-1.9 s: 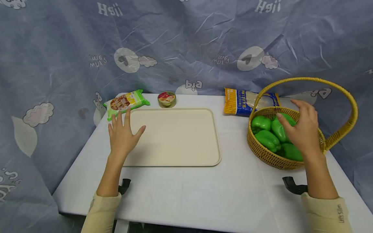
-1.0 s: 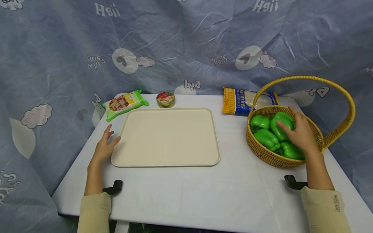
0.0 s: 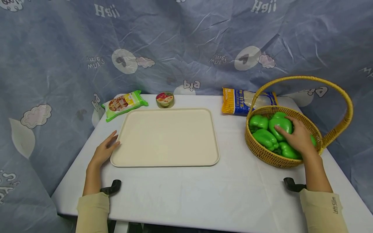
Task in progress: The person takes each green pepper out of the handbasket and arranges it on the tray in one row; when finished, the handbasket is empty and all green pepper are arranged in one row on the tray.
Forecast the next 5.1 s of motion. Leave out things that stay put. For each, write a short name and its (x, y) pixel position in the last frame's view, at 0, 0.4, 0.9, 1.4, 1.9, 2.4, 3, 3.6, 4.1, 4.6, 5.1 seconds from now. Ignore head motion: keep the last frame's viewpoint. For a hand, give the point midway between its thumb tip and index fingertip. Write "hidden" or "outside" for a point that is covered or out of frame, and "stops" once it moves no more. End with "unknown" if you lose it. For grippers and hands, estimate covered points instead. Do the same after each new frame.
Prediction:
green bell pepper: (280, 128) (280, 127) (280, 126) (282, 127) (284, 125) (286, 126) (255, 124) (188, 108) (163, 114) (157, 118) (135, 119)
right hand: (288, 121) (286, 121) (287, 121) (290, 120) (292, 119) (292, 123) (260, 123) (193, 106) (166, 112) (162, 115) (139, 116)

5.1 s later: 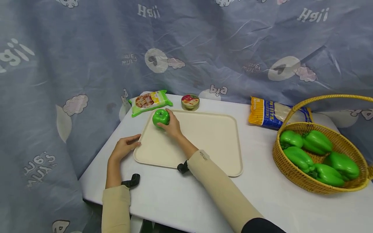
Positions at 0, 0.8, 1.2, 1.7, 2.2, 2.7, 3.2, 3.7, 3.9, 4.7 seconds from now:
green bell pepper: (161, 118) (149, 119) stops
right hand: (166, 115) (155, 115) (154, 114) (155, 114) (167, 109) (203, 123) (291, 127) (305, 135) (300, 139) (299, 143)

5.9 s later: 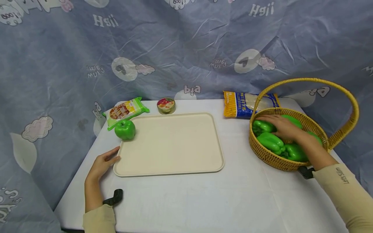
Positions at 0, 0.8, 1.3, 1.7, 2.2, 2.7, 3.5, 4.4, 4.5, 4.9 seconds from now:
green bell pepper: (263, 127) (268, 122) (275, 121) (277, 122) (246, 130) (191, 120) (156, 124) (141, 127) stops
right hand: (268, 127) (274, 122) (281, 118) (283, 121) (253, 129) (197, 119) (159, 121) (145, 122) stops

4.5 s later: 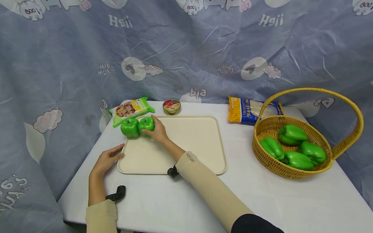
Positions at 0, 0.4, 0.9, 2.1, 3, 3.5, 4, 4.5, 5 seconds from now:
green bell pepper: (293, 135) (293, 135) (293, 135) (293, 135) (287, 132) (287, 133) (290, 130) (290, 134) (253, 129)
right hand: (151, 122) (151, 122) (153, 116) (266, 128) (285, 130) (289, 133) (294, 130) (294, 133) (256, 129)

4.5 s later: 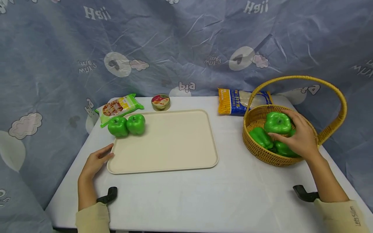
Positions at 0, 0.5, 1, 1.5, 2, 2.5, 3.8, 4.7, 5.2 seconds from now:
green bell pepper: (278, 124) (241, 122) (188, 120) (172, 123) (164, 122) (153, 121) stops
right hand: (281, 123) (244, 121) (191, 118) (175, 120) (168, 118) (157, 118) (156, 117) (195, 108) (251, 110)

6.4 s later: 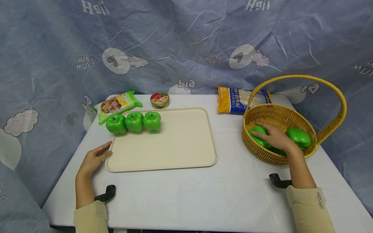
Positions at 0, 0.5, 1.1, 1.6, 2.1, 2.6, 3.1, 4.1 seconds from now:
green bell pepper: (259, 136) (263, 133) (263, 128) (236, 125) (197, 117) (180, 118) (175, 120) (168, 121)
right hand: (258, 128) (266, 126) (267, 125) (240, 125) (200, 119) (182, 117) (177, 119) (170, 119)

